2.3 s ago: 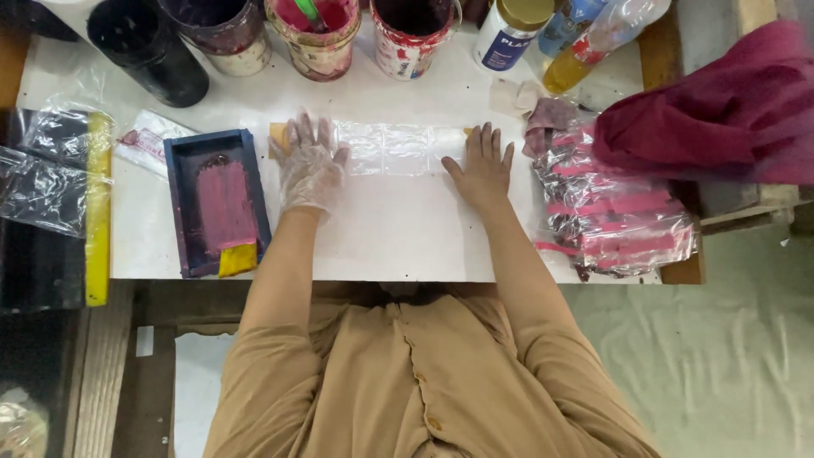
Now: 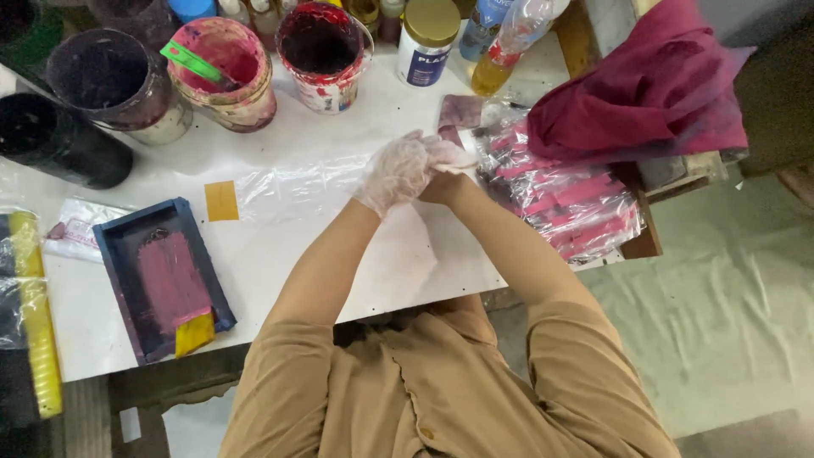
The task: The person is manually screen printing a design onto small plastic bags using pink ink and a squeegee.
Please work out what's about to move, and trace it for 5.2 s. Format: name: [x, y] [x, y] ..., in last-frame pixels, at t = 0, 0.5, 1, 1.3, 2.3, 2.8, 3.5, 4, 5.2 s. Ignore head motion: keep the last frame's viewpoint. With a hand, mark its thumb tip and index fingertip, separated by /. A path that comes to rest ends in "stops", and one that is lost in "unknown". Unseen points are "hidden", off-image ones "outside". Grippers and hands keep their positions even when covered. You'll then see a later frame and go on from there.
stained white tissue: [445, 155] [428, 152] [391, 124] [378, 128] [380, 127] [403, 114] [397, 105] [439, 135] [454, 140]
red-capped plastic bottle of yellow liquid: [511, 46] [511, 46] [514, 49] [455, 88] [434, 114] [493, 63] [528, 39] stops
left hand: [450, 164]/[449, 164] [419, 156]/[421, 152] [379, 125]/[369, 128] [383, 133]/[377, 118] [385, 125]/[383, 115] [400, 137]/[398, 107] [410, 120]/[403, 81] [433, 153]/[453, 131] [456, 165]/[465, 151]
right hand: [409, 160]/[414, 170] [435, 149]/[439, 146] [487, 58]/[546, 35] [442, 91]/[455, 68] [454, 107]/[437, 89] [471, 81]/[512, 45] [419, 136]/[422, 132] [422, 145]/[427, 153] [420, 140]/[419, 141]

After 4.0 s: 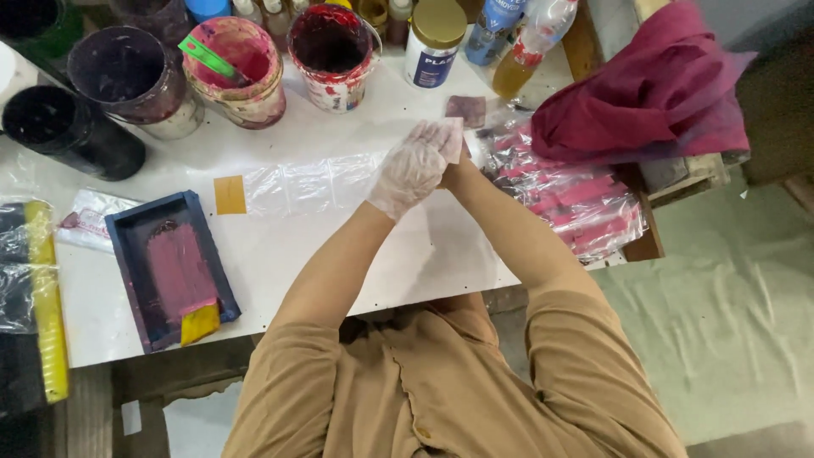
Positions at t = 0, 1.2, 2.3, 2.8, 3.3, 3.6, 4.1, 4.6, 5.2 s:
stained white tissue: [445, 140] [460, 145] [437, 100] [464, 151] [412, 167] [427, 131] [426, 154] [425, 157] [442, 162]
left hand: [439, 157]/[459, 136] [462, 170]/[471, 156] [441, 131]/[457, 99] [451, 175]/[467, 161] [406, 134]/[403, 126] [407, 124]/[405, 89] [420, 158]/[417, 135] [443, 153]/[435, 137] [448, 175]/[445, 168]
right hand: [429, 150]/[434, 158] [427, 144]/[426, 146] [424, 163]/[430, 170] [430, 156]/[435, 152] [447, 150]/[452, 157] [433, 162]/[442, 169] [533, 124]/[491, 104] [515, 140]/[470, 107] [528, 145]/[478, 111]

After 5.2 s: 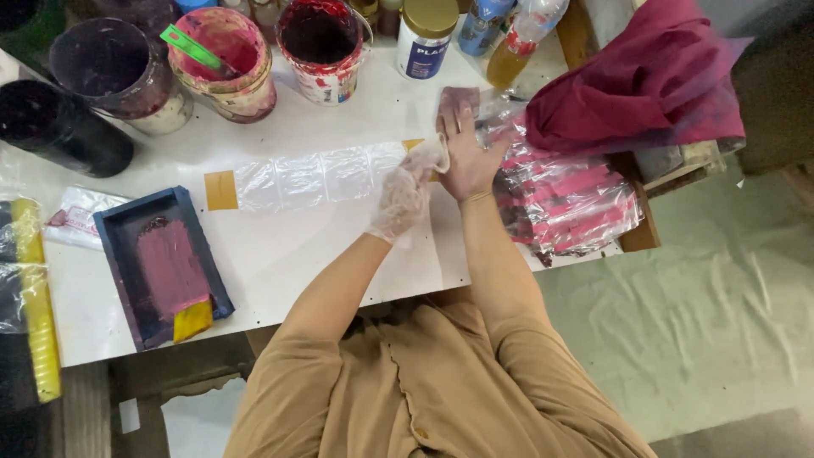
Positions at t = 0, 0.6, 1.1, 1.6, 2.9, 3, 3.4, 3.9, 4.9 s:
stained white tissue: [432, 155] [436, 117] [435, 150] [425, 154] [414, 167] [415, 166] [418, 152] [397, 140] [399, 146]
left hand: [439, 168]/[437, 161] [440, 131]/[443, 112] [415, 138]/[423, 137] [401, 145]/[409, 135] [408, 135]/[422, 141] [409, 138]/[422, 141] [419, 142]/[422, 141] [405, 131]/[410, 127] [414, 136]/[415, 128]
right hand: [518, 136]/[467, 103] [502, 148]/[443, 128] [452, 146]/[446, 136] [458, 139]/[452, 149] [410, 145]/[419, 147] [415, 139]/[421, 142] [419, 140]/[435, 144] [420, 143]/[432, 148] [431, 139]/[442, 146]

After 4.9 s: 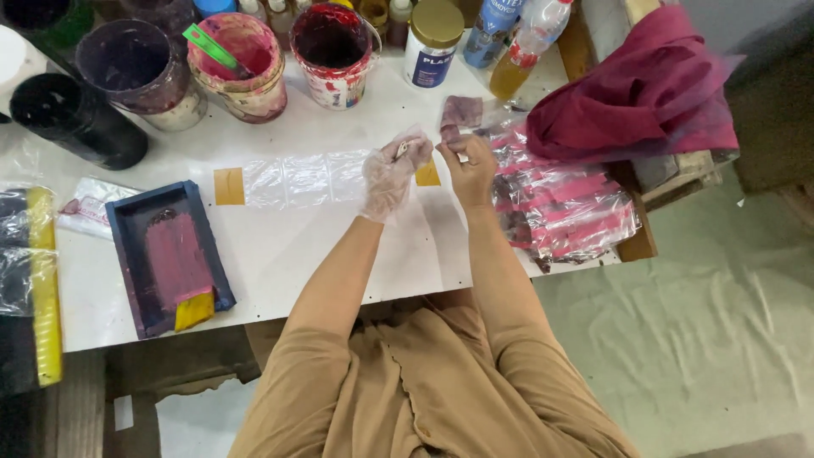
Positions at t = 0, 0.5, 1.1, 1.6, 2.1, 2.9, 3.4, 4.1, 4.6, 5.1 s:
stained white tissue: [407, 149] [419, 160] [418, 165] [415, 168] [405, 155] [410, 158] [420, 165] [417, 179] [400, 157] [413, 155]
left hand: [422, 139]/[423, 132] [438, 157]/[433, 154] [435, 157]/[436, 154] [429, 173]/[436, 160] [424, 149]/[426, 139] [431, 156]/[434, 146] [429, 166]/[436, 156] [434, 179]/[437, 165] [397, 138]/[402, 134] [383, 130]/[413, 130]
right hand: [438, 143]/[449, 150] [426, 162]/[439, 165] [424, 167]/[436, 166] [424, 171]/[440, 173] [423, 165]/[436, 166] [431, 157]/[434, 160] [432, 161]/[438, 164] [428, 171]/[445, 175] [509, 152]/[446, 127] [415, 166]/[432, 130]

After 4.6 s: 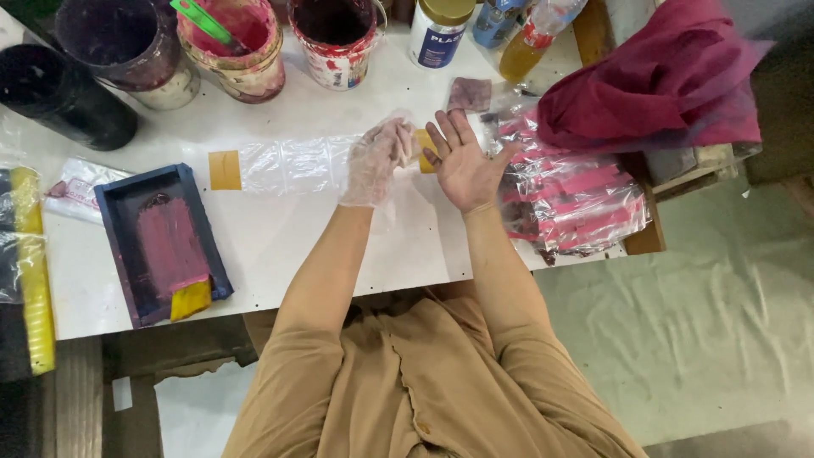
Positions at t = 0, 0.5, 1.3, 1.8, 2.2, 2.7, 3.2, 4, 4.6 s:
stained white tissue: [404, 145] [418, 144] [401, 157] [406, 154] [422, 167] [466, 129] [478, 171] [433, 186] [425, 191]
left hand: [402, 124]/[407, 120] [387, 116]/[418, 116] [363, 124]/[428, 122] [351, 133]/[420, 123] [355, 133]/[402, 117] [440, 211]/[443, 143] [466, 265]/[469, 213] [469, 264]/[473, 220] [463, 262]/[464, 217]
right hand: [520, 143]/[454, 114] [420, 154]/[439, 117] [401, 161]/[395, 134] [404, 168]/[399, 139] [437, 173]/[433, 160] [485, 132]/[488, 114] [481, 165]/[492, 157] [425, 198]/[415, 180] [425, 189]/[425, 173]

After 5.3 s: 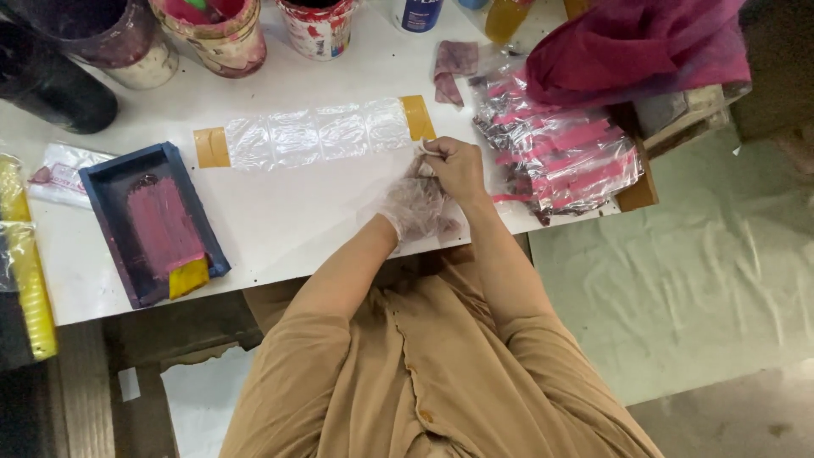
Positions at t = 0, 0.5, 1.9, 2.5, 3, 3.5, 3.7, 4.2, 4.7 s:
stained white tissue: [425, 155] [422, 154] [389, 123] [349, 141] [368, 121] [453, 80] stops
left hand: [449, 216]/[449, 184] [454, 215]/[449, 184] [333, 127]/[389, 108] [333, 127]/[379, 113] [333, 136]/[374, 121] [302, 126]/[345, 101] [292, 120]/[321, 93] [323, 120]/[305, 92] [260, 108]/[281, 87]
right hand: [424, 156]/[422, 146] [425, 156]/[419, 143] [386, 155]/[375, 140] [340, 125]/[336, 122] [365, 107]/[365, 93] [372, 107]/[378, 87] [300, 215]/[298, 166] [308, 207]/[312, 207] [300, 230]/[311, 225]

